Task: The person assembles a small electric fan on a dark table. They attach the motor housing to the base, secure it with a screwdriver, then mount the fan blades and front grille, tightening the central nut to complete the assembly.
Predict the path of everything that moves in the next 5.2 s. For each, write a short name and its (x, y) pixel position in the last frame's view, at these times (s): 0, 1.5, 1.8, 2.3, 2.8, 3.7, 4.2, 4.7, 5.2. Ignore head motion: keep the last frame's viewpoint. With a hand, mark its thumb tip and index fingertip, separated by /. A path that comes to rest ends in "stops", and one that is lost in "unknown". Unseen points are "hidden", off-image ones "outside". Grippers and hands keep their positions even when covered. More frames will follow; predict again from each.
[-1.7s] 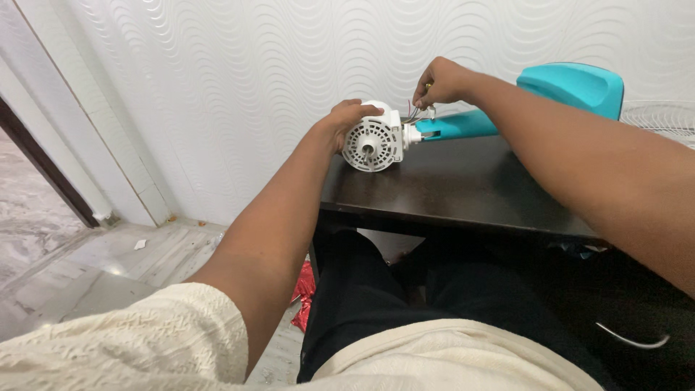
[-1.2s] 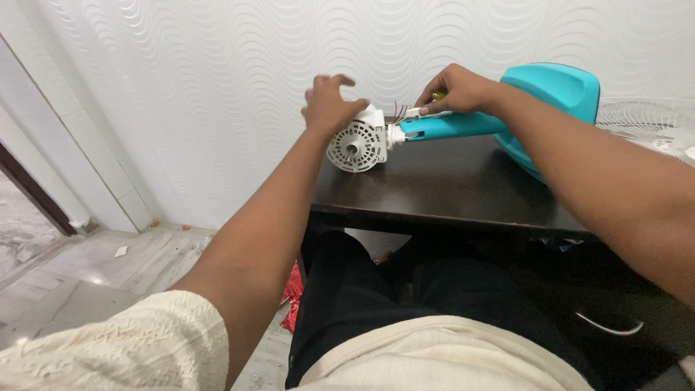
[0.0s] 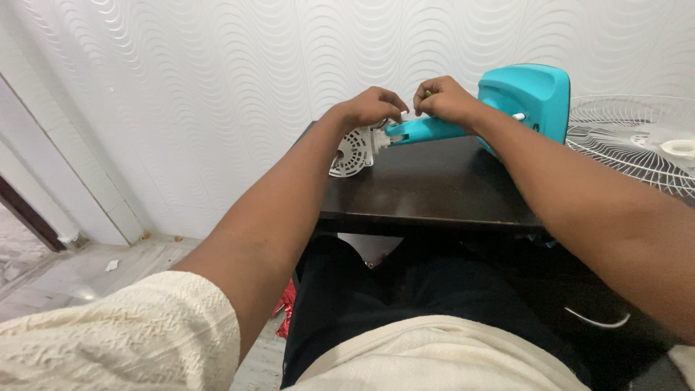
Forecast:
left hand: (397, 121)/(404, 114) (400, 132)/(395, 123) (399, 146)/(404, 123) (400, 146)/(404, 126) (399, 148)/(404, 121) (400, 145)/(405, 122) (372, 96)/(358, 83) (363, 178)/(338, 113) (369, 169)/(341, 112)
right hand: (421, 111)/(413, 110) (422, 115)/(410, 114) (422, 113)/(414, 111) (424, 114)/(417, 114) (425, 118)/(413, 116) (422, 113)/(410, 107) (419, 114)/(408, 102) (431, 150)/(433, 122) (428, 143)/(432, 123)

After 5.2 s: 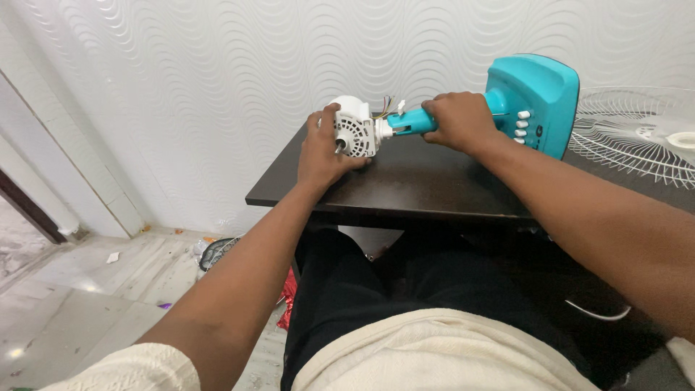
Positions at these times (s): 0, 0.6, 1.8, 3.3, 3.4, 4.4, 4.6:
teal fan stand with white motor: (426, 119) (426, 120) (467, 114) (465, 116) stops
small yellow screwdriver: hidden hidden (389, 109) (442, 150) (441, 155) (413, 141) (405, 138)
left hand: (368, 163)/(338, 105) (372, 166)/(341, 109) (368, 164)/(341, 109) (364, 134)/(364, 95) (360, 142)/(364, 106) (369, 137)/(367, 111) (368, 136)/(370, 112)
right hand: (427, 136)/(432, 116) (426, 137)/(433, 119) (375, 131)/(377, 117) (434, 123)/(418, 127) (436, 125)/(428, 136) (396, 136)/(398, 131) (392, 132)/(395, 129)

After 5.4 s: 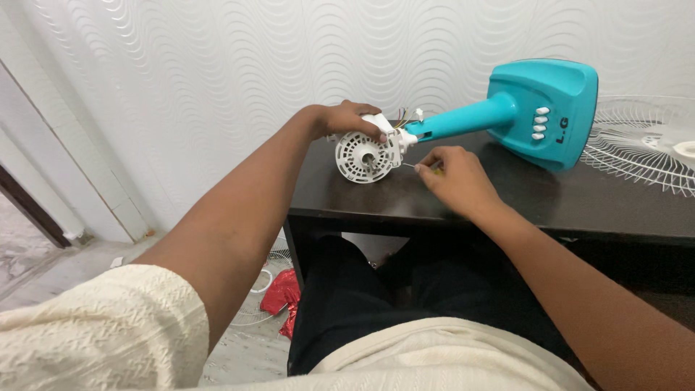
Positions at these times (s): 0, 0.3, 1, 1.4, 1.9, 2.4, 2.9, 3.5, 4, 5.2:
teal fan stand with white motor: (465, 119) (467, 119) (465, 117) (468, 120) (488, 109) (476, 112) (478, 111) (480, 112) (482, 113) (476, 114)
small yellow screwdriver: (432, 168) (427, 174) (416, 172) (452, 148) (447, 98) (442, 121) (447, 121) (455, 122) (455, 122) (447, 127)
left hand: (379, 142)/(378, 114) (380, 142)/(378, 112) (381, 143)/(377, 113) (385, 148)/(381, 117) (404, 119)/(426, 110) (397, 120)/(420, 111) (402, 120)/(422, 111) (399, 122)/(418, 125) (397, 121)/(418, 125) (394, 109)/(420, 107)
right hand: (419, 170)/(425, 167) (414, 171)/(419, 169) (406, 171)/(411, 170) (445, 154)/(451, 149) (442, 114)/(432, 100) (436, 132)/(425, 114) (441, 132)/(438, 102) (448, 133)/(443, 110) (449, 133)/(443, 110) (440, 136)/(433, 116)

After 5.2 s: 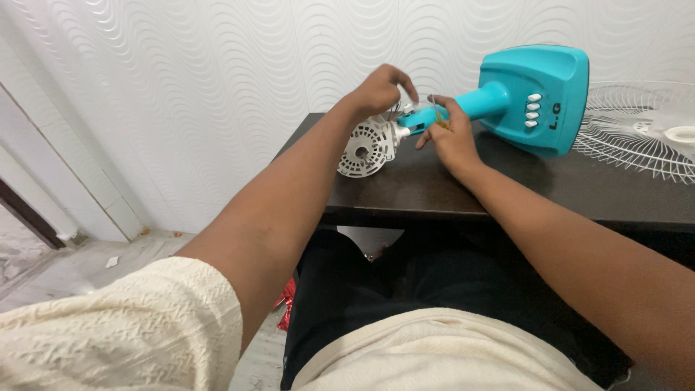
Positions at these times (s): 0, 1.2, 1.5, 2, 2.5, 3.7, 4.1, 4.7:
teal fan stand with white motor: (469, 105) (460, 100) (455, 100) (455, 93) (446, 107) stops
small yellow screwdriver: (441, 119) (465, 127) (456, 128) (463, 117) (456, 134) (676, 106) outside outside
left hand: (387, 102)/(413, 100) (368, 95)/(366, 94) (359, 55)/(357, 66) (350, 54)/(351, 68) (352, 52)/(351, 66) (359, 72)/(335, 58) (357, 69)/(339, 60) (355, 72)/(343, 66)
right hand: (434, 129)/(426, 108) (474, 86)/(471, 101) (479, 71)/(468, 103) (474, 89)/(465, 105) (465, 75)/(453, 106) (649, 120)/(656, 123) outside (685, 155)/(688, 153)

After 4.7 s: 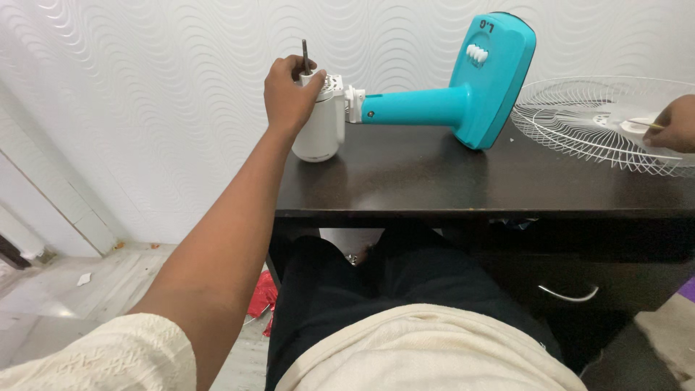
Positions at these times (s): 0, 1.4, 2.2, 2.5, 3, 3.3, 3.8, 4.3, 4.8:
small yellow screwdriver: (652, 126) (603, 91) (520, 109) (588, 117) (658, 171) outside (673, 138) (614, 131) (634, 108)
translucent fan blade: (617, 121) (617, 121) (617, 121) (617, 121) (617, 121) (617, 121) (617, 121) (644, 140) (654, 146)
white plastic lock nut: (636, 126) (636, 126) (636, 126) (636, 126) (636, 126) (636, 126) (669, 148) (595, 150) (590, 157)
left hand: (323, 74)/(311, 69) (340, 118)/(307, 70) (346, 115)/(297, 69) (350, 91)/(321, 65) (541, 152)/(529, 137) (572, 143)/(506, 132) (566, 157)/(516, 138) (603, 169)/(575, 130) (592, 161)/(561, 150)
right hand: (640, 145)/(642, 143) (577, 101)/(586, 108) (490, 126)/(520, 100) (552, 133)/(571, 120) (641, 191)/(647, 180) (662, 155)/(689, 165) (640, 164)/(677, 142) (587, 143)/(594, 146) (679, 157)/outside

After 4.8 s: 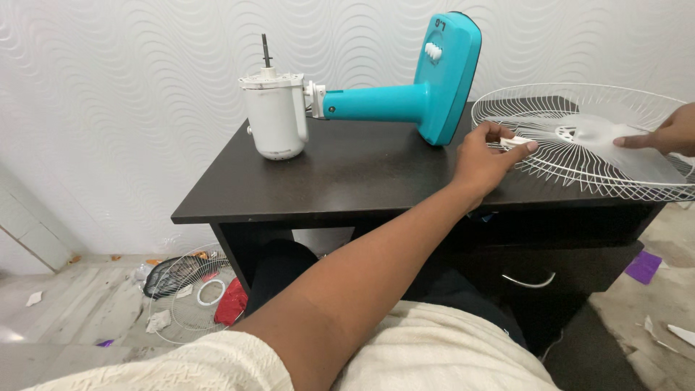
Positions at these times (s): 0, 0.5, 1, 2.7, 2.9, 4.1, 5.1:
small yellow screwdriver: (571, 98) (589, 73) (610, 43) hidden (634, 37) (622, 90) hidden
translucent fan blade: (592, 133) (637, 95) (498, 88) (395, 159) (389, 158) stops
white plastic lock nut: (517, 142) (516, 135) (362, 153) hidden hidden (345, 153) (342, 151)
white plastic ring nut: hidden (631, 142) (631, 142) hidden (584, 33) (620, 100) outside
white wire fan grille: (581, 138) (581, 138) (581, 138) (581, 138) (581, 138) (581, 138) (615, 121)
left hand: (537, 149)/(510, 140) (532, 143)/(513, 145) (371, 159)/(360, 153) (383, 166)/(376, 145) (366, 142)/(359, 131) (345, 147)/(338, 144) (591, 151)/(580, 138)
right hand: (618, 142)/(657, 150) (630, 106)/(634, 118) (551, 103)/(545, 105) unknown

